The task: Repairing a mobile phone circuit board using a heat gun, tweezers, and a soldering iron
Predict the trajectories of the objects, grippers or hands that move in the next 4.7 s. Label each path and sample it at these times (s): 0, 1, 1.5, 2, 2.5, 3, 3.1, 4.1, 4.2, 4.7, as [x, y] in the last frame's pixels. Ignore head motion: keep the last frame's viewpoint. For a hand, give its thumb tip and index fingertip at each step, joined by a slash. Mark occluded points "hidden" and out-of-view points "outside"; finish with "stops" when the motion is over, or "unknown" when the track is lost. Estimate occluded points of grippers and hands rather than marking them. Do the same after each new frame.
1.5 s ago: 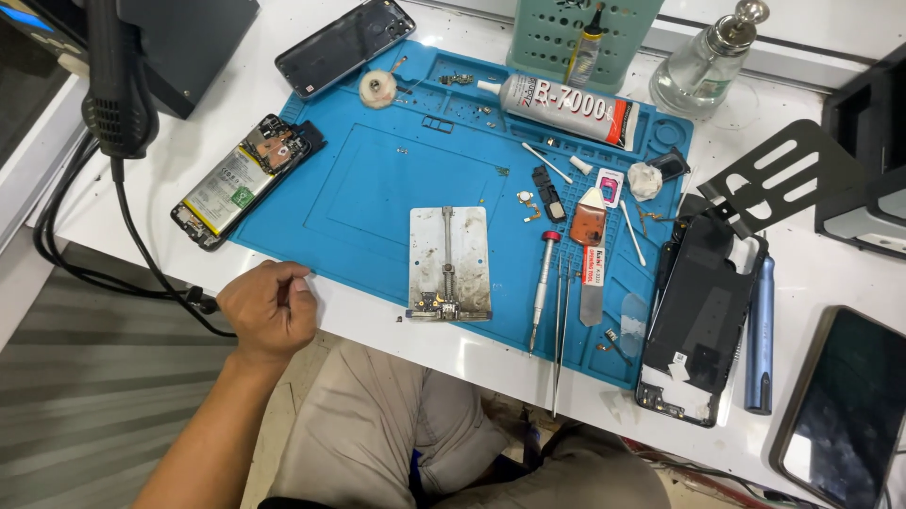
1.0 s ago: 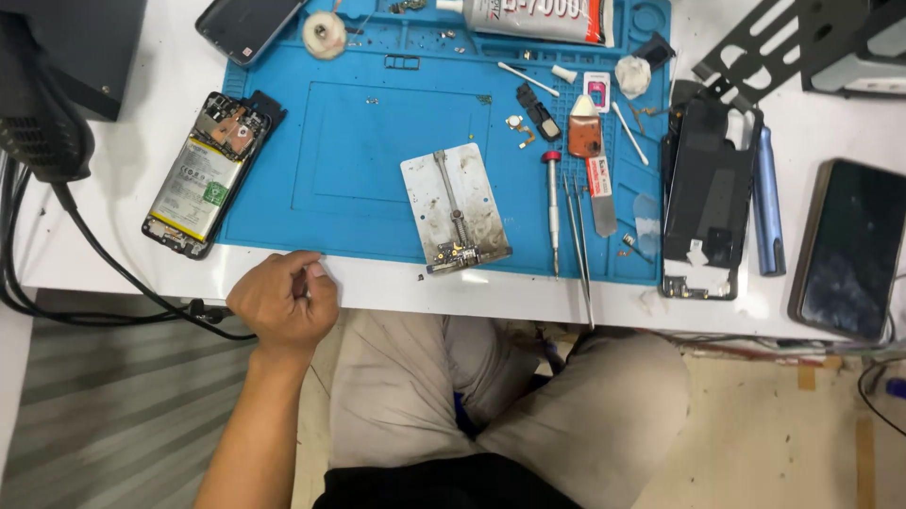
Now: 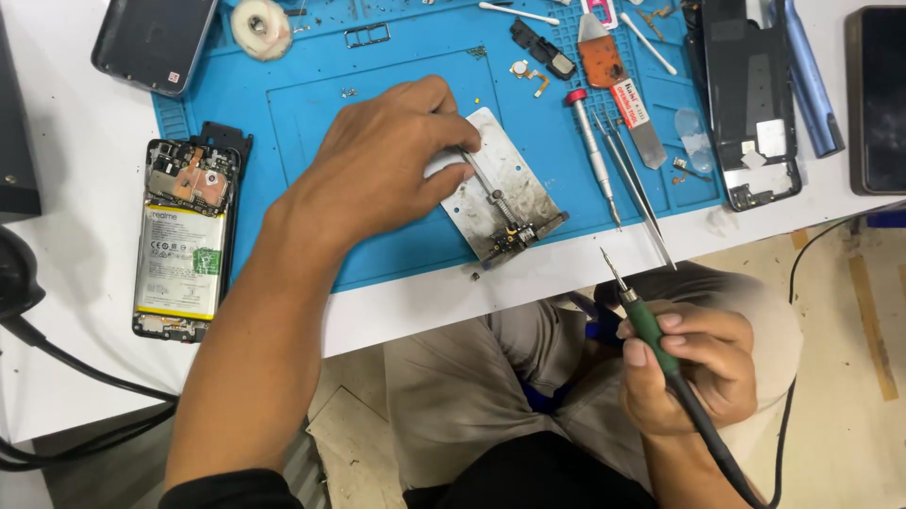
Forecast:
green-handled soldering iron: [655, 344] [619, 348] [595, 348] stops
left hand: [462, 164]/[472, 147] [474, 156]/[479, 155] [472, 142]/[486, 78] [472, 144]/[491, 79] [470, 147]/[495, 79] [467, 148]/[494, 79] stops
right hand: [647, 348]/[678, 348] [597, 337]/[625, 337] [573, 328]/[600, 334] [572, 333]/[599, 336] [568, 331]/[593, 334] stops

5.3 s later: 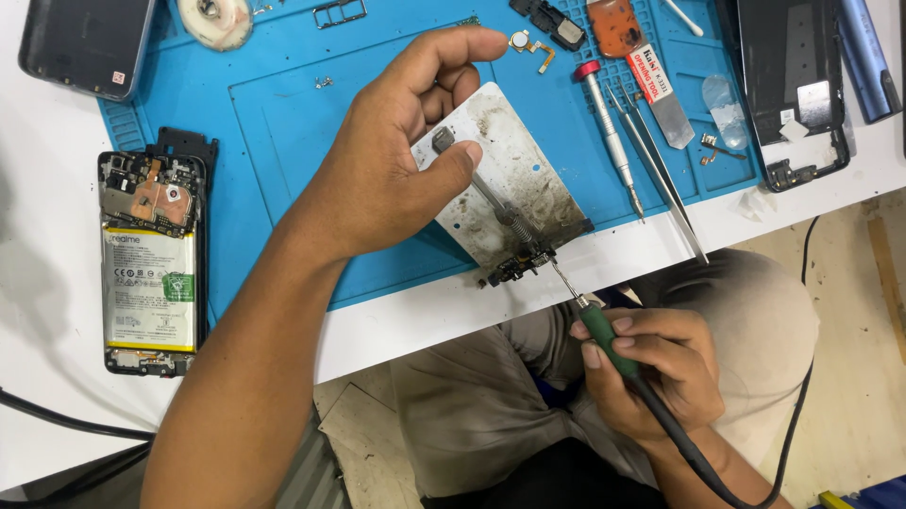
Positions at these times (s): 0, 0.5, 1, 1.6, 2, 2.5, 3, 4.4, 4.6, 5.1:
green-handled soldering iron: [620, 358] [621, 359] [621, 359] [621, 359] [623, 360] [621, 355] [619, 349] [623, 348] [629, 342] [639, 348]
right hand: [594, 340]/[623, 345] [596, 342]/[624, 349] [595, 341]/[624, 345] [595, 342]/[624, 346] [595, 339]/[624, 346] [594, 335]/[621, 341] [592, 333]/[621, 338] [599, 336]/[625, 336] [607, 332]/[631, 329] [617, 337]/[641, 338]

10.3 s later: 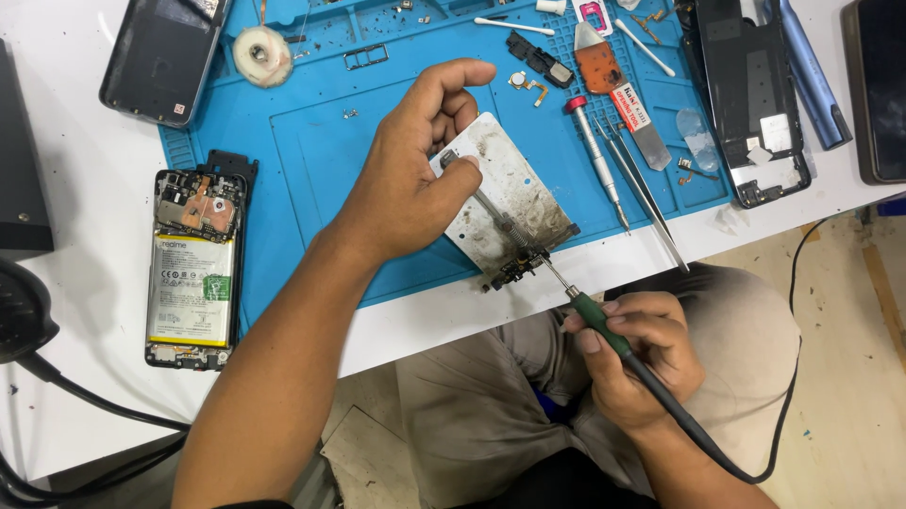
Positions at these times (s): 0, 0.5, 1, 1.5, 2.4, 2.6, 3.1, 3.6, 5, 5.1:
left hand: [463, 166]/[493, 78] [462, 165]/[491, 77] [465, 166]/[491, 75] [464, 164]/[492, 76] [466, 165]/[493, 77] [466, 165]/[494, 77] [465, 167]/[491, 78] [465, 165]/[492, 79] [457, 150]/[476, 112] [459, 150]/[477, 111]

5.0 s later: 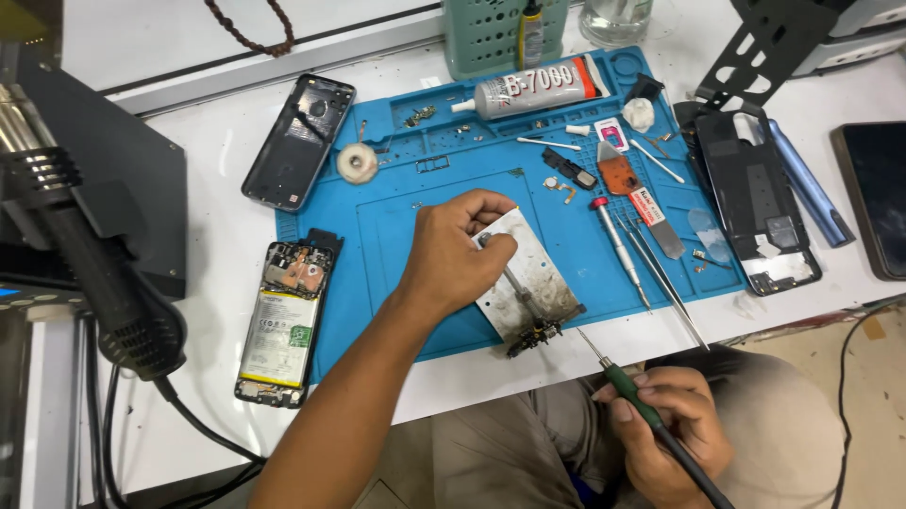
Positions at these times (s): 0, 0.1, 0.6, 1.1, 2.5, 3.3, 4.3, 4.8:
green-handled soldering iron: [647, 411] [645, 410] [640, 408] [654, 405] [637, 396] stops
right hand: [624, 399]/[642, 399] [624, 397]/[643, 397] [620, 396]/[639, 394] [631, 393]/[650, 392] [615, 383]/[637, 384] [616, 386]/[635, 389] stops

